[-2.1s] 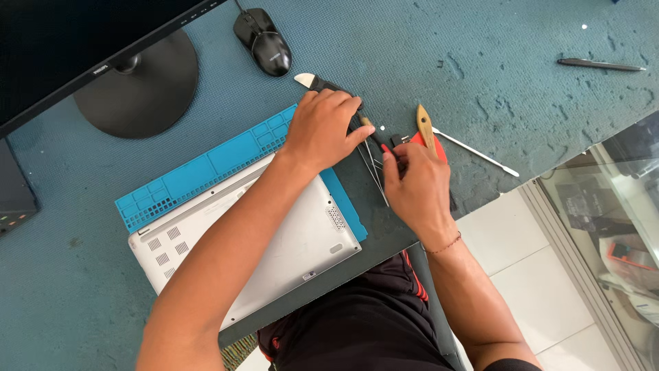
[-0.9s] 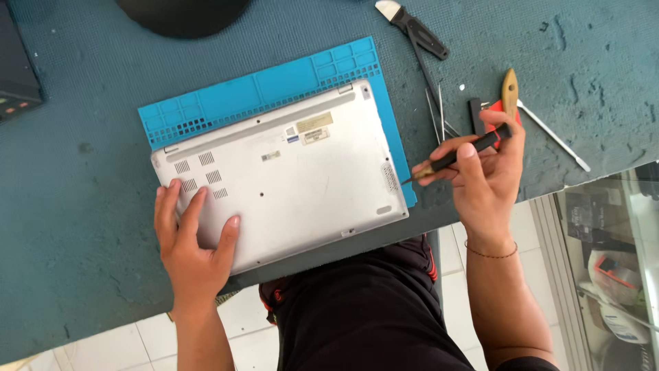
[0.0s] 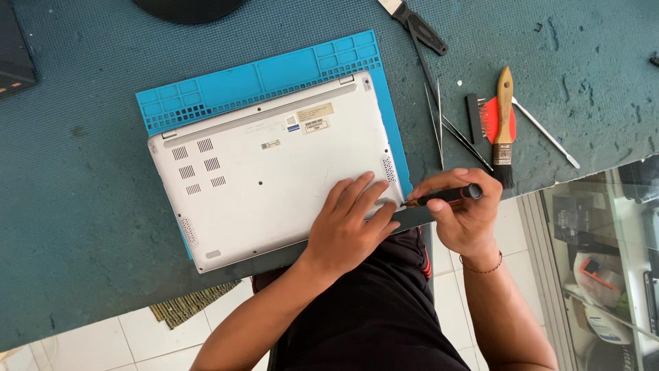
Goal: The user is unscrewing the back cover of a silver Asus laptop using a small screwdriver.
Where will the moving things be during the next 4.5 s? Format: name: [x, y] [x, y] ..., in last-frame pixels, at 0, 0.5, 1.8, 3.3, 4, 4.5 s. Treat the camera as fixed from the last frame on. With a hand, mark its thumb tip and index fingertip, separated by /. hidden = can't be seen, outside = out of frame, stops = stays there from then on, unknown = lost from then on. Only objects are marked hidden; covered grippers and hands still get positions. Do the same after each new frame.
black and red screwdriver: [444, 196] [428, 209] [427, 198] [430, 207] stops
left hand: [402, 218]/[393, 205] [389, 212]/[393, 206] [387, 212]/[392, 205] [394, 213]/[391, 205] [376, 218]/[379, 208] [378, 215]/[380, 208]
right hand: [433, 202]/[459, 172] [406, 211]/[428, 193] [408, 194]/[431, 195] [410, 193]/[424, 205] [413, 197]/[423, 205] [409, 205]/[434, 208]

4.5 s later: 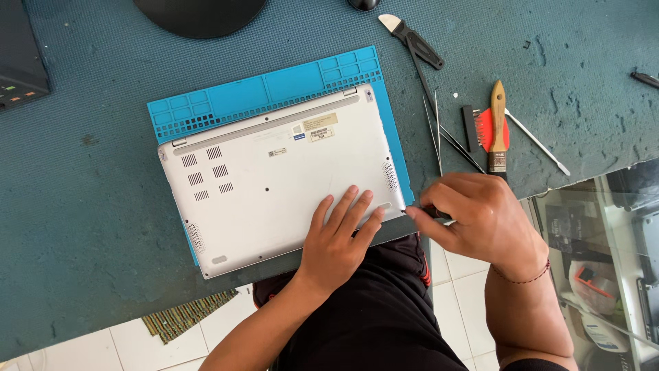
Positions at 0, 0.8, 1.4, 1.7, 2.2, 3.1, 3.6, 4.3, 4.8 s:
right hand: [410, 207]/[434, 210] [424, 207]/[426, 206] [408, 215]/[429, 207] [421, 208]/[419, 202] [421, 208]/[416, 204] [428, 212]/[411, 192] [429, 215]/[413, 194] [411, 206]/[423, 195] [414, 204]/[430, 201]

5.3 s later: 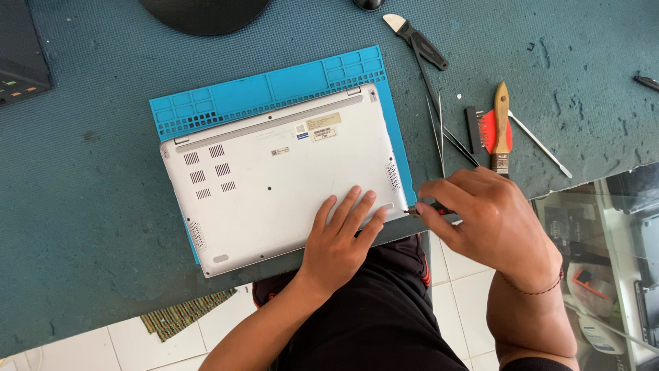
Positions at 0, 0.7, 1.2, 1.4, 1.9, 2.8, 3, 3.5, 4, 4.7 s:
black and red screwdriver: [433, 209] [433, 210] [450, 203] [447, 187] [423, 190] [393, 197] [387, 217] [373, 230] [354, 229] [348, 232]
left hand: [377, 218]/[384, 213] [375, 218]/[383, 213] [375, 216]/[383, 212] [379, 224]/[375, 211] [375, 221]/[373, 214] [353, 213]/[353, 212] [353, 227]/[354, 223] [351, 236]/[343, 220] stops
right hand: [421, 204]/[426, 197] [434, 211]/[418, 200] [452, 206]/[449, 191] [449, 178]/[463, 157] [426, 180]/[432, 159] [381, 191]/[394, 186] [373, 214]/[389, 211] [363, 222]/[374, 228] [353, 227]/[376, 241] [350, 230]/[375, 248]

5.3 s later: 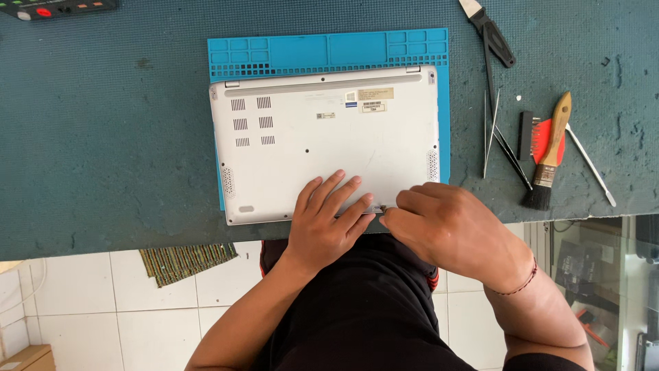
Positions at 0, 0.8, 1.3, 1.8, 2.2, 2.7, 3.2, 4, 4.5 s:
black and red screwdriver: [386, 209] [384, 206] [380, 205] [396, 206] [389, 193] [391, 186] [386, 182] stops
silver Asus laptop: [325, 144] [325, 144] [325, 144] [324, 140] [325, 129] [325, 123] [324, 116] stops
left hand: [373, 211]/[371, 198] [371, 209]/[371, 197] [372, 208]/[371, 198] [359, 207]/[353, 200] [362, 194]/[355, 186] [360, 191]/[354, 182] [352, 185]/[340, 181] [364, 183]/[345, 177] [365, 186]/[348, 180]
right hand: [396, 210]/[408, 230] [394, 208]/[405, 225] [385, 206]/[395, 220] [389, 206]/[401, 205] [390, 195]/[394, 195] [389, 186]/[393, 183] [379, 187]/[389, 177] [391, 178]/[381, 172] [394, 184]/[377, 171]

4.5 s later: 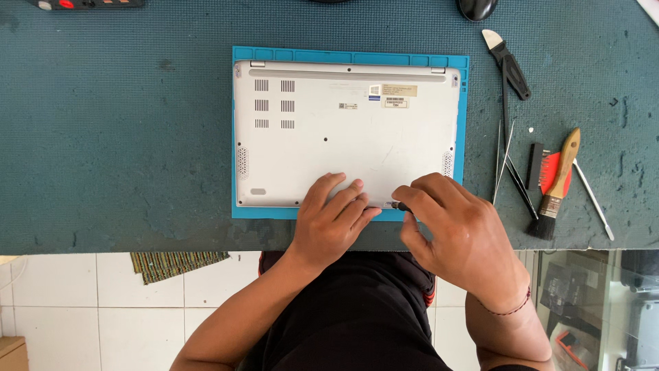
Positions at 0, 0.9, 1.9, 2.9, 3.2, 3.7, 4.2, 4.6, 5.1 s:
black and red screwdriver: [402, 206] [408, 204] [407, 205] [410, 207] [425, 205] [396, 195] [377, 202] [380, 206] [360, 208]
left hand: [380, 206]/[364, 199] [317, 209]/[302, 182] [353, 206]/[355, 188] [351, 206]/[354, 190] [352, 206]/[353, 190] [343, 215]/[340, 212] [338, 210]/[335, 210] [340, 220]/[340, 216] [326, 223]/[323, 213]
right hand: [413, 209]/[399, 196] [418, 205]/[407, 199] [409, 205]/[412, 202] [411, 209]/[412, 203] [428, 205]/[437, 195] [404, 189]/[412, 184] [385, 194]/[393, 194] [383, 199]/[393, 201] [365, 196]/[374, 201]

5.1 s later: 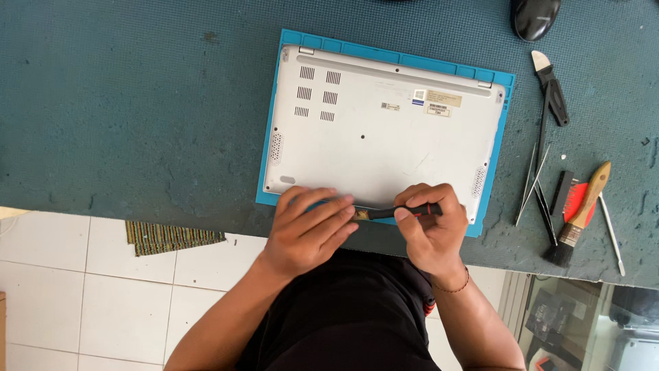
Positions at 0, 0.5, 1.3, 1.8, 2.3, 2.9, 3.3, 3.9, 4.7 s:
black and red screwdriver: [394, 212] [415, 200] [346, 203] [316, 206] stops
left hand: [359, 222]/[358, 212] [317, 207]/[280, 148] [315, 207]/[283, 156] stops
right hand: [401, 201]/[410, 207] [426, 185]/[435, 190] [342, 189]/[353, 203] [326, 196]/[342, 222] [333, 212]/[336, 231] [322, 210]/[314, 212] [321, 208]/[310, 203] [330, 213]/[313, 206] [323, 214]/[319, 216]

